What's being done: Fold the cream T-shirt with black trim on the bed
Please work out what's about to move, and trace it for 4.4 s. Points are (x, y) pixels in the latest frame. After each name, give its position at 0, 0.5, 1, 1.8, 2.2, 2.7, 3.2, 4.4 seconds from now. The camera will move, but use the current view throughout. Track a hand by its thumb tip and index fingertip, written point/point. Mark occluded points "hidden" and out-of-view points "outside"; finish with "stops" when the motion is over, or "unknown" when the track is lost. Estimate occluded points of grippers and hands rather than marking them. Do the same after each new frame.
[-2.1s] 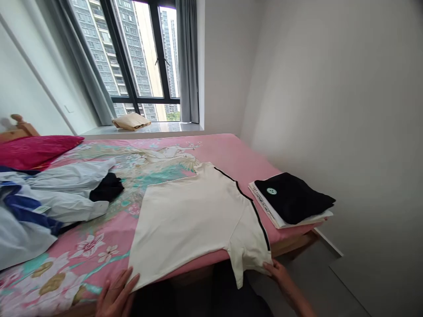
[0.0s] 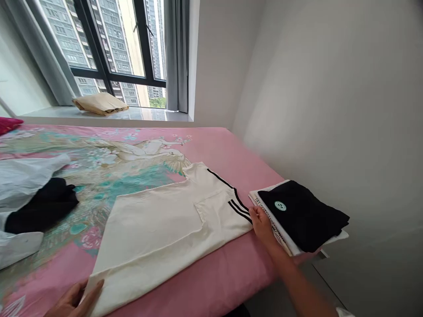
right hand: (250, 209)/(249, 210) (255, 221)/(253, 223) unknown

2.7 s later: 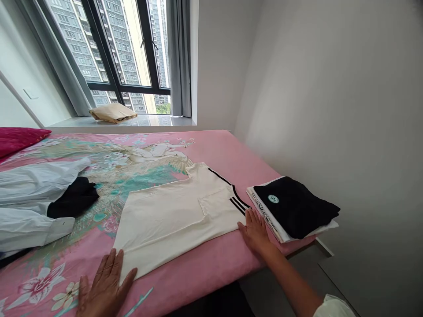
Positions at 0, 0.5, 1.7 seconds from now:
left hand: (125, 273)/(120, 253) (126, 274)/(118, 254) (210, 227)/(203, 209)
right hand: (239, 223)/(246, 210) (227, 233)/(231, 217) (212, 206)/(217, 195)

